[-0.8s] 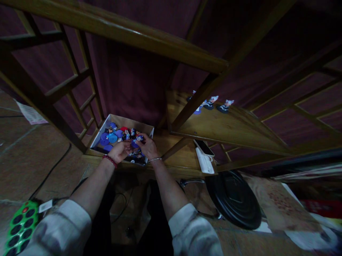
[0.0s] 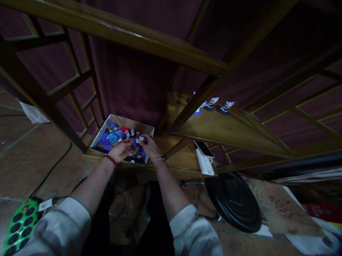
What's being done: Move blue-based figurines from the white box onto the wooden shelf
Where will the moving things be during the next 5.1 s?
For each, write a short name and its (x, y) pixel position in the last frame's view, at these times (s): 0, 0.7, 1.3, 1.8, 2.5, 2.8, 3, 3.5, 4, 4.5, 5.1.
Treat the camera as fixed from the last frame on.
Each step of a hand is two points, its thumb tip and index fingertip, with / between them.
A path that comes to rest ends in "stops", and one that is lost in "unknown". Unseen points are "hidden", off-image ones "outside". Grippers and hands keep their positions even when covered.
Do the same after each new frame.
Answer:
purple-haired figurine in a white dress on a blue base: (142, 139) (142, 141) (140, 141) hidden hidden hidden hidden hidden hidden (134, 139) (135, 141)
right hand: (139, 141)/(140, 136) (139, 142)/(140, 140) (138, 142)/(140, 142) (136, 146)/(137, 143) (133, 146)/(134, 144) (134, 144)/(135, 143) (136, 146)/(134, 143) (135, 145)/(133, 143) (135, 143)/(133, 141) (134, 142)/(134, 137) (135, 142)/(134, 136)

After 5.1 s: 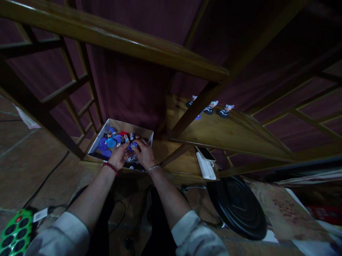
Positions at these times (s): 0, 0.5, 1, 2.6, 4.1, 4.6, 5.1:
purple-haired figurine in a white dress on a blue base: (134, 146) (134, 144) (133, 145) (132, 149) (134, 144) (137, 146) (141, 146)
right hand: (134, 147)/(133, 141) (134, 147)/(133, 141) (134, 147)/(133, 139) (133, 152)/(130, 147) (133, 151)/(135, 140) (134, 152)/(136, 142) (138, 153)/(140, 143)

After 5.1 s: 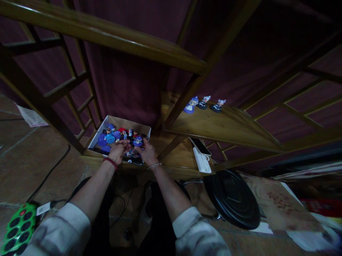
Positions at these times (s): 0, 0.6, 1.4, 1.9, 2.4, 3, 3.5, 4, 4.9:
purple-haired figurine in a white dress on a blue base: (138, 141) (143, 145) (159, 163) (178, 172) (184, 164) (173, 149) (169, 152) stops
left hand: (128, 143)/(129, 141) (140, 147)/(139, 143) (156, 167)/(155, 160) (175, 178)/(175, 170) (183, 174)/(182, 165) (178, 169)/(175, 156) (176, 171)/(171, 157) stops
right hand: (135, 147)/(137, 138) (139, 152)/(141, 142) (154, 171)/(157, 163) (174, 178)/(176, 174) (181, 169)/(183, 163) (172, 154)/(173, 149) (167, 155)/(167, 152) stops

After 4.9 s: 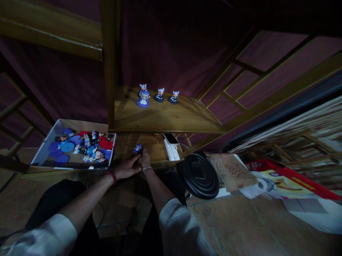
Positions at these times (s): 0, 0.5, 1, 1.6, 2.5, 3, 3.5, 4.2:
purple-haired figurine in a white dress on a blue base: (138, 149) (138, 147) (141, 147) (147, 152) (154, 159) (156, 163) (148, 166) (178, 143)
left hand: (141, 169)/(141, 155) (144, 164)/(138, 151) (143, 155)/(138, 147) (143, 155)/(144, 148) (145, 163)/(147, 156) (147, 171)/(147, 159) (142, 175)/(138, 159) (178, 149)/(174, 141)
right hand: (137, 152)/(138, 147) (136, 151)/(138, 147) (139, 151)/(143, 144) (147, 152)/(147, 152) (155, 159)/(154, 159) (159, 164)/(157, 148) (151, 168)/(148, 145) (182, 145)/(177, 133)

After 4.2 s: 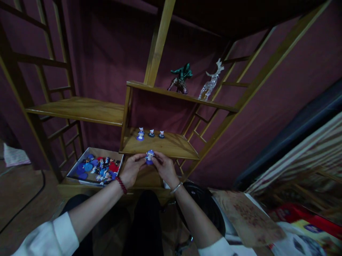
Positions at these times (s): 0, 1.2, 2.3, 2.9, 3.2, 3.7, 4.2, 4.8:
purple-haired figurine in a white dress on a blue base: (150, 157) (156, 141) (153, 137) stops
left hand: (148, 159)/(148, 156) (151, 149)/(154, 143) (151, 148)/(153, 142) (146, 147)/(146, 142) stops
right hand: (152, 158)/(150, 153) (154, 145)/(156, 139) (151, 141)/(153, 135) unknown

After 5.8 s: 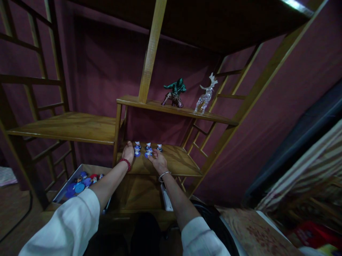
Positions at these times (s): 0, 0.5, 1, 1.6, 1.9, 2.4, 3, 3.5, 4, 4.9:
left hand: (129, 142)/(132, 145) (133, 140)/(136, 145) (135, 141)/(138, 146) (135, 141)/(138, 146) (135, 142)/(138, 146) (137, 143)/(138, 145) (134, 146)/(130, 145) (134, 162)/(135, 154) (135, 175)/(141, 175) (110, 197)/(115, 197)
right hand: (149, 156)/(152, 150) (149, 155)/(152, 150) (151, 155)/(152, 150) (149, 156)/(151, 151) (147, 156)/(150, 151) (147, 157)/(150, 152) (147, 156)/(151, 150) (155, 157)/(157, 153) (142, 173)/(139, 172) (113, 198)/(112, 193)

